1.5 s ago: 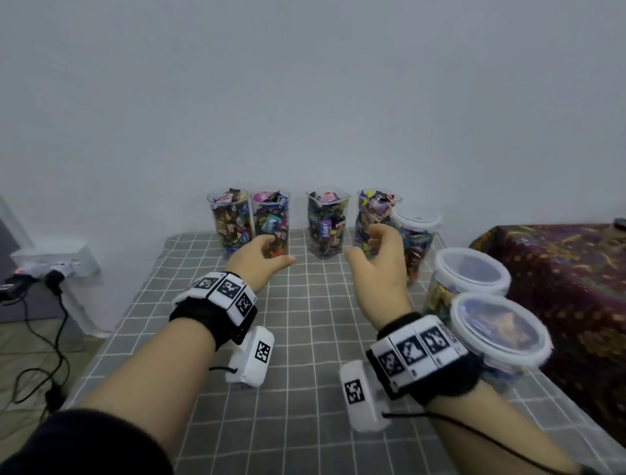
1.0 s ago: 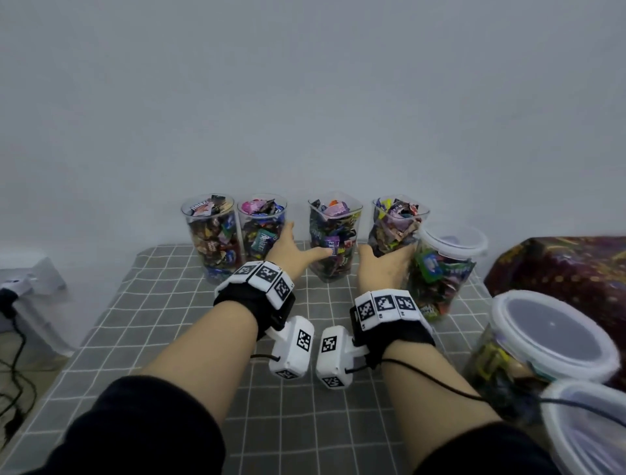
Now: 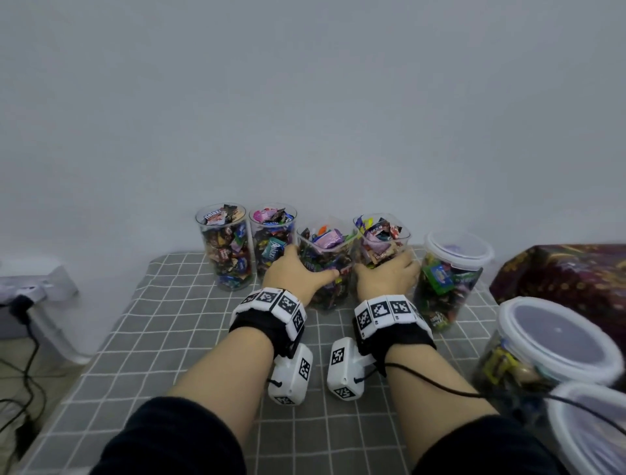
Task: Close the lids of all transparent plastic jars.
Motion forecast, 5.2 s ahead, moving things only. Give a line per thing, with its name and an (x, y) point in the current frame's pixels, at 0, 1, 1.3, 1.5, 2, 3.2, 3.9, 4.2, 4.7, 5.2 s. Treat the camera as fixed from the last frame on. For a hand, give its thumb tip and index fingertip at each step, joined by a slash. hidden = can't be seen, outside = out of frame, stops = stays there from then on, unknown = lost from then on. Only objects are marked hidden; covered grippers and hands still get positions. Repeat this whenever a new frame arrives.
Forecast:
square clear candy jar: (326, 266) (262, 444) (248, 474) stops
square clear candy jar: (379, 249) (360, 412) (363, 445) (366, 455) outside stops
round clear clip lid: hidden hidden hidden hidden outside (79, 433) (70, 425) (78, 431) (114, 444) outside
left hand: (336, 269)/(296, 247) outside/(259, 380) outside/(252, 406) outside/(232, 384) outside/(68, 454) (50, 411)/(59, 401) (39, 400)/(54, 382) (50, 402)/(65, 385) (87, 415)/(104, 398) (110, 465)/(109, 449)
right hand: (358, 263)/(404, 252) (371, 449)/(373, 372) outside/(365, 395) outside/(377, 410) outside outside/(87, 473) outside outside outside outside

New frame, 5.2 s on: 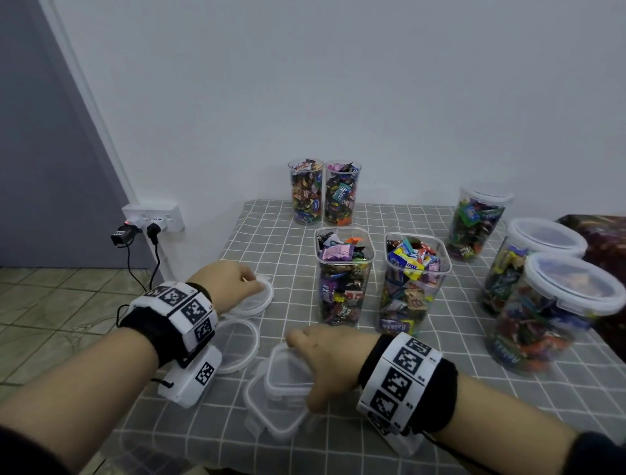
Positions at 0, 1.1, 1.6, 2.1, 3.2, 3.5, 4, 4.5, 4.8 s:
square clear candy jar: (411, 284) (411, 284) (411, 284) (411, 284) (411, 284) (411, 284) (425, 295) stops
square clear clip lid: (291, 372) (406, 259) (413, 246) (413, 246) (424, 246) (416, 247) (425, 256) stops
square clear clip lid: (274, 407) (304, 356) (290, 337) (272, 300) (347, 240) (355, 240) (342, 242) stops
left hand: (263, 282)/(255, 282) (310, 393)/(312, 306) (293, 371)/(303, 298) (280, 329)/(285, 262) (342, 269)/(357, 218) (378, 264)/(372, 206) (461, 329)/(414, 259) (440, 308)/(402, 256) (438, 307)/(408, 256)
right hand: (311, 408)/(293, 348) (408, 306)/(392, 220) (419, 285)/(406, 220) (400, 268)/(401, 225) (415, 275)/(408, 229) (401, 274)/(401, 230) (429, 242)/(436, 236) (451, 240)/(451, 247) (456, 239)/(450, 249)

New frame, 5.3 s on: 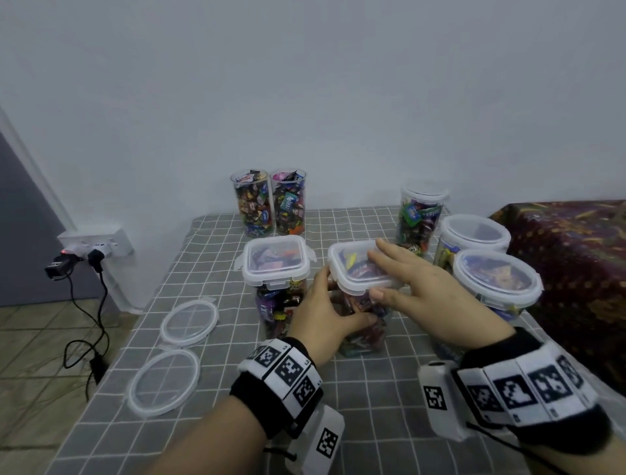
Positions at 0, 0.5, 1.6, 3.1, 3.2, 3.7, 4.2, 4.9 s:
square clear candy jar: (279, 297) (279, 297) (279, 297) (279, 297) (279, 297) (279, 297) (278, 303) (300, 305)
square clear candy jar: (363, 307) (363, 308) (362, 306) (368, 319) (368, 318) (360, 282) (382, 240) (382, 240)
square clear clip lid: (363, 264) (363, 266) (370, 264) (363, 277) (360, 272) (359, 240) (385, 215) (385, 215)
square clear clip lid: (275, 258) (275, 258) (275, 258) (275, 258) (275, 258) (275, 258) (275, 258) (296, 260)
left hand: (379, 318)/(348, 266) (382, 320)/(349, 266) (363, 299)/(341, 270) (384, 326)/(346, 277) (383, 326)/(345, 276) (326, 334)/(303, 353) (289, 318)/(268, 267) (317, 318)/(300, 269)
right hand: (368, 289)/(365, 242) (363, 289)/(365, 245) (351, 291)/(343, 277) (346, 253)/(352, 263) (340, 280)/(344, 245) (338, 261)/(370, 222) (365, 223)/(400, 186) (329, 248)/(317, 242)

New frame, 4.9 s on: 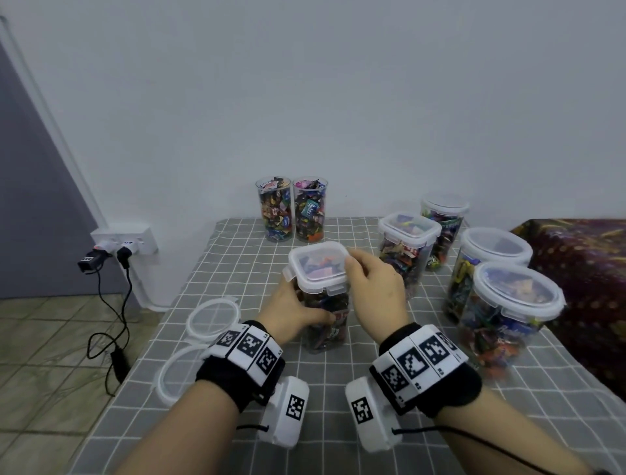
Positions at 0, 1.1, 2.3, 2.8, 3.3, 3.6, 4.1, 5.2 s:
square clear candy jar: (324, 307) (326, 311) (333, 319) (335, 274) (332, 246) (341, 223) (358, 219) (358, 219)
square clear clip lid: (320, 264) (322, 269) (319, 259) (327, 233) (328, 208) (342, 186) (358, 194) (358, 194)
left hand: (338, 321)/(321, 273) (332, 326)/(328, 280) (353, 310)/(342, 278) (301, 304)/(274, 266) (250, 277)/(232, 263) (250, 248)/(233, 237) (267, 215)/(240, 201) (281, 206)/(255, 196)
right hand: (352, 254)/(340, 248) (314, 250)/(311, 247) (304, 268)/(324, 244) (314, 243)/(332, 223) (314, 205)/(333, 192) (332, 189)/(355, 178) (302, 185)/(320, 164) (294, 208)/(321, 197)

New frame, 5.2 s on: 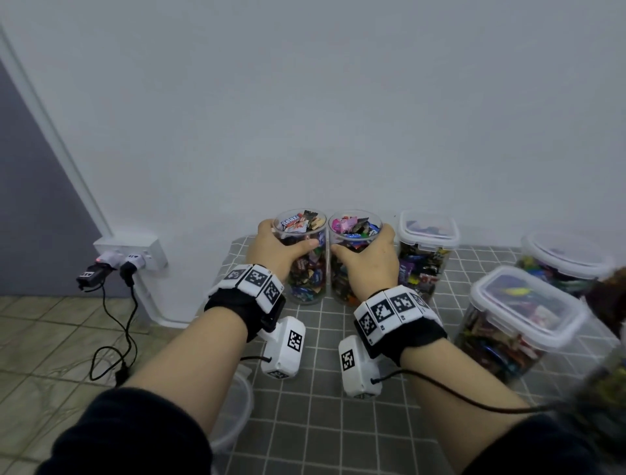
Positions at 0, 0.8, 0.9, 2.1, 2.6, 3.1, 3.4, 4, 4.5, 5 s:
round clear candy jar: (303, 257) (338, 419) (340, 436) outside stops
round clear candy jar: (351, 255) (424, 404) (434, 418) (437, 424) stops
round clear clip lid: (232, 409) hidden hidden (212, 412) (225, 405) (223, 393) (252, 344) (345, 393) (348, 387) (352, 378)
round clear clip lid: hidden hidden hidden outside outside outside hidden (481, 432) (477, 433) (479, 444)
left hand: (316, 240)/(281, 221) (356, 395)/(312, 335) (358, 411)/(312, 343) (234, 398)/(216, 347) (243, 419)/(234, 363) (253, 417)/(243, 337) (288, 382)/(282, 266) (382, 426)/(371, 302) (410, 426)/(357, 310) (392, 432)/(356, 326)
right hand: (333, 242)/(371, 228) (403, 401)/(456, 339) (409, 422)/(463, 358) outside unknown

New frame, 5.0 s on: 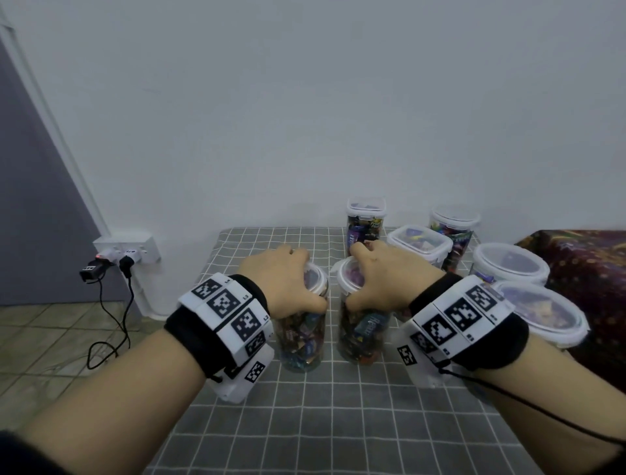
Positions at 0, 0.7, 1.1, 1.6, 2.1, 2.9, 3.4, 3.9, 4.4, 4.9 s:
round clear candy jar: (363, 317) (379, 325) (378, 326) (378, 326) (368, 334) (368, 334) (368, 334) (368, 334) (368, 334) (372, 326)
round clear clip lid: (305, 279) (294, 283) (294, 283) (294, 283) (294, 283) (292, 282) (292, 283) (290, 283) (291, 284) (296, 283)
round clear clip lid: (356, 275) (380, 286) (387, 287) (384, 286) (381, 292) (381, 292) (381, 292) (381, 292) (381, 292) (373, 289)
left hand: (327, 304)/(310, 257) (380, 291)/(366, 250) (391, 282)/(355, 253) (389, 283)/(359, 260) (298, 264)/(267, 222) (312, 288)/(281, 252) (295, 314)/(281, 254) (289, 316)/(281, 259) (293, 318)/(280, 257) (305, 339)/(292, 282)
right hand: (342, 305)/(352, 261) (375, 277)/(379, 266) (390, 272)/(394, 279) (391, 271)/(386, 278) (371, 262)/(374, 241) (310, 287)/(316, 271) (306, 282)/(317, 274) (298, 270)/(310, 269) (296, 270)/(309, 268) (348, 309)/(389, 261)

